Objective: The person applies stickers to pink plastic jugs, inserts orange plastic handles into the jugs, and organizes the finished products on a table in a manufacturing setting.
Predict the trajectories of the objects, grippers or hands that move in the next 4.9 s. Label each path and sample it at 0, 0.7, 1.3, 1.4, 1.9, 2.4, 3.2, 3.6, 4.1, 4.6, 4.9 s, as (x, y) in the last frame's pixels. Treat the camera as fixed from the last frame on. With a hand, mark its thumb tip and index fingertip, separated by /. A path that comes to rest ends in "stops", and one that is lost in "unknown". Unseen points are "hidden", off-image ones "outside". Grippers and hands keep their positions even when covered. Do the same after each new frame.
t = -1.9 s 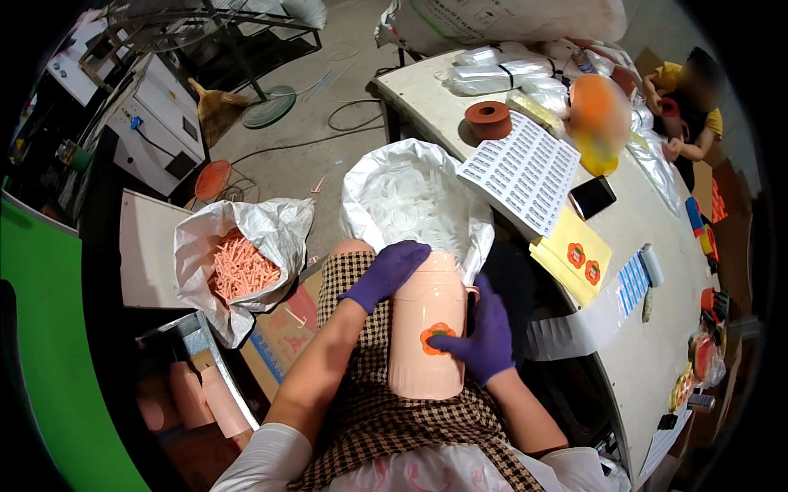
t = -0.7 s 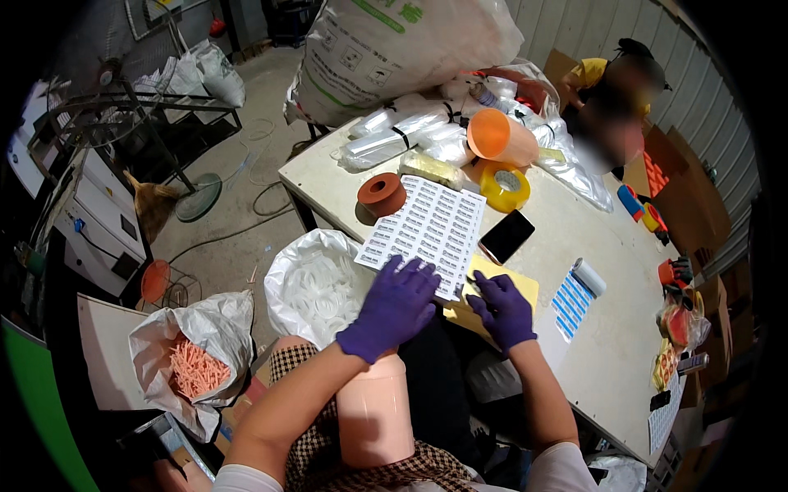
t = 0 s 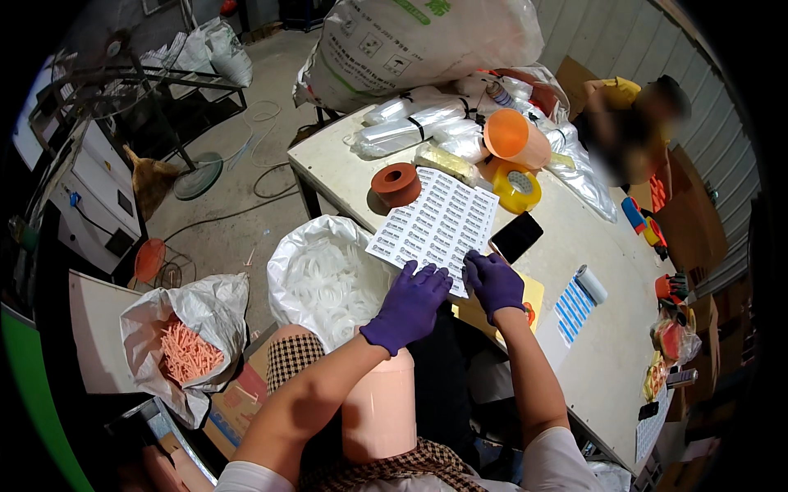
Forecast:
pink plastic jug: (378, 401) (375, 397) (370, 401) (369, 400) (438, 371) (524, 286) (600, 181) stops
pink plastic jug: (199, 479) (199, 479) (199, 479) (199, 479) (199, 479) (199, 479) (187, 410) (200, 410) (219, 410) (242, 409) (250, 418)
small knife with wrapped handle: (469, 258) (413, 399) (403, 406) (414, 400) (593, 341) stops
small printed label: hidden (381, 390) (375, 394) (381, 386) (401, 360) hidden hidden hidden hidden hidden hidden
left hand: (432, 304)/(448, 278) (367, 339)/(373, 324) (368, 369)/(360, 325) (372, 395)/(357, 332) (383, 322)/(386, 305) (230, 425)/(225, 416) (204, 482)/(186, 475) (218, 429)/(178, 403) (277, 422)/(228, 396) (259, 417)/(211, 396) (273, 433)/(233, 407)
right hand: (469, 265)/(470, 261) (406, 407)/(393, 392) (400, 411)/(383, 397) (427, 405)/(403, 390) (459, 415)/(462, 372) (558, 284)/(554, 255) (311, 430)/(307, 361) (272, 415)/(272, 355) (263, 464)/(243, 399) (262, 431)/(257, 421) (271, 438)/(258, 425)

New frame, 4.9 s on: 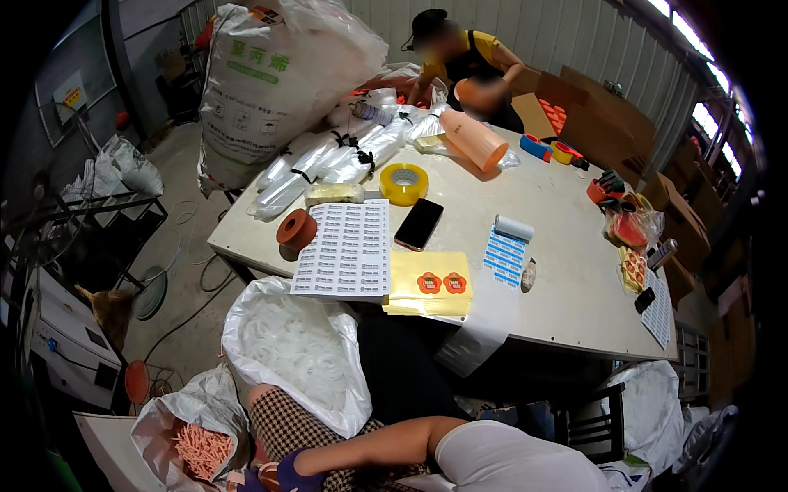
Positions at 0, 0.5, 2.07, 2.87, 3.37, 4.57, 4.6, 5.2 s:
pink plastic jug: (267, 477) (196, 449) (341, 408) (212, 432) (263, 482) (266, 468) (267, 466) (258, 461)
left hand: (292, 483)/(245, 470) (212, 462)/(170, 449) (356, 462)/(381, 455) (260, 486)/(233, 478) (279, 486)/outside (284, 469)/(240, 454) (284, 468)/(241, 452) (282, 462)/(227, 441)
right hand: (295, 490)/(281, 484) (227, 483)/(201, 469) (445, 302)/(446, 298) (318, 337)/(313, 321) (332, 355)/(316, 346) (385, 452)/(377, 446) (380, 454)/(371, 444) (241, 484)/(235, 476)

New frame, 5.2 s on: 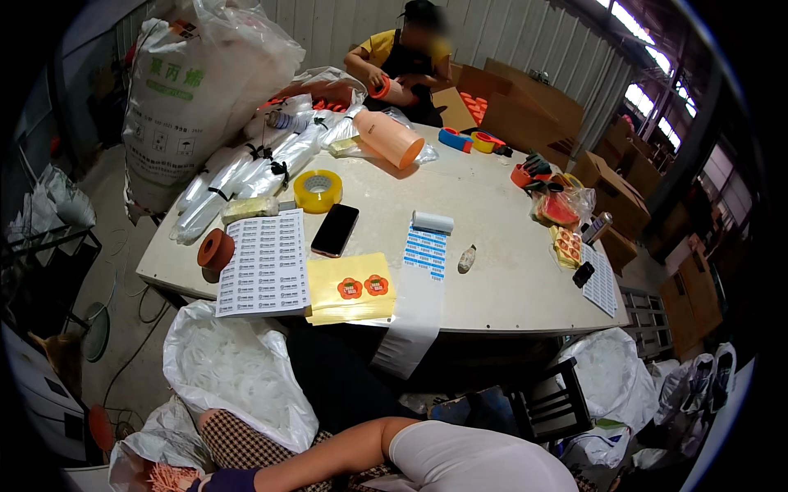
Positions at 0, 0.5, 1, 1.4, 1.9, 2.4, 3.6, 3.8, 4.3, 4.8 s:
pink plastic jug: (229, 485) (219, 482) (209, 488) (298, 441) (290, 436) (310, 447) (301, 433) (285, 448) (296, 438) (312, 424)
small knife with wrapped handle: (467, 258) (467, 258) (467, 258) (467, 258) (467, 258) (467, 258) (467, 258) (467, 258) (474, 248) (318, 288)
orange flower sticker: (376, 285) (376, 285) (376, 285) (374, 284) (371, 281) (369, 279) (311, 433) (313, 440) hidden hidden
left hand: (247, 484)/(190, 469) outside/(192, 475) (246, 491)/(207, 469) (226, 409)/(237, 374) (236, 397)/(233, 374) (342, 286)/(348, 257) (250, 392)/(247, 380) (237, 404)/(231, 393) (256, 373)/(247, 365) (294, 321)/(303, 303)
right hand: outside outside (270, 452)/(253, 446) (360, 283)/(363, 269) (362, 285)/(362, 279) (364, 311)/(363, 307) (312, 403)/(310, 371) (407, 338)/(407, 316) (474, 256)/(475, 242) (318, 295)/(314, 285)

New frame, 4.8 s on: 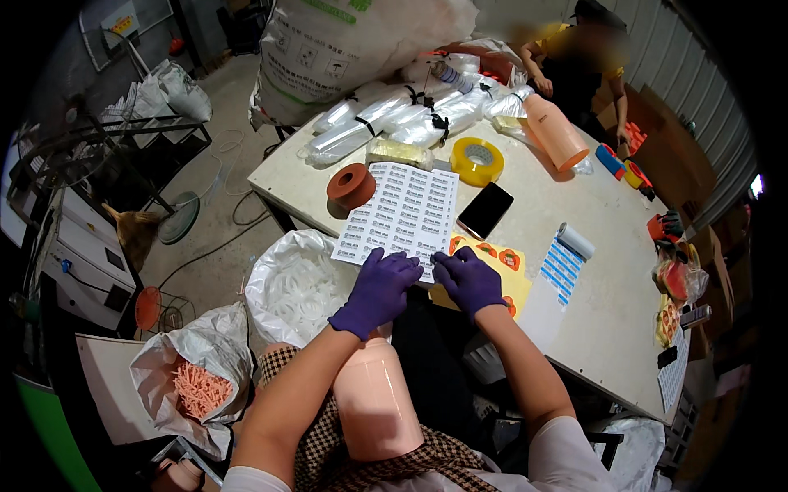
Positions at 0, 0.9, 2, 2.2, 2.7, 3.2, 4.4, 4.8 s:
pink plastic jug: (376, 397) (362, 409) (357, 407) (362, 408) (326, 391) (427, 377) (637, 313) (620, 199)
small knife with wrapped handle: (441, 262) (415, 413) (389, 406) (392, 404) (483, 340) (545, 282) stops
orange flower sticker: hidden hidden hidden hidden (341, 400) (426, 406) hidden hidden
small printed label: hidden (378, 414) (354, 406) hidden hidden hidden hidden hidden
left hand: (402, 287)/(419, 271) (332, 357)/(333, 343) (346, 373)/(325, 330) (359, 406)/(325, 335) (232, 364)/(249, 342) (378, 309)/(393, 296) (500, 422)/(498, 418) (493, 421)/(495, 417)
right hand: (438, 270)/(437, 257) (409, 424)/(391, 411) (388, 420)/(363, 406) (401, 416)/(366, 403) (495, 336)/(513, 293) (472, 407)/(468, 385) (637, 338)/(646, 343) (596, 247)/(629, 244)

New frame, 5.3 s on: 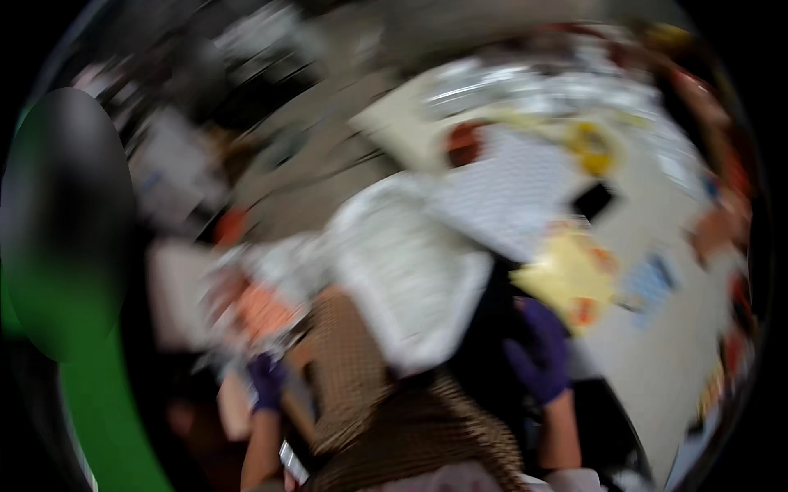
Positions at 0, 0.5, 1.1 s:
left hand: (276, 364)/(282, 368) (305, 477)/(297, 475) (243, 416)/(253, 411)
right hand: (506, 347)/(521, 311) (408, 392)/(390, 379) (411, 391)/(403, 381)

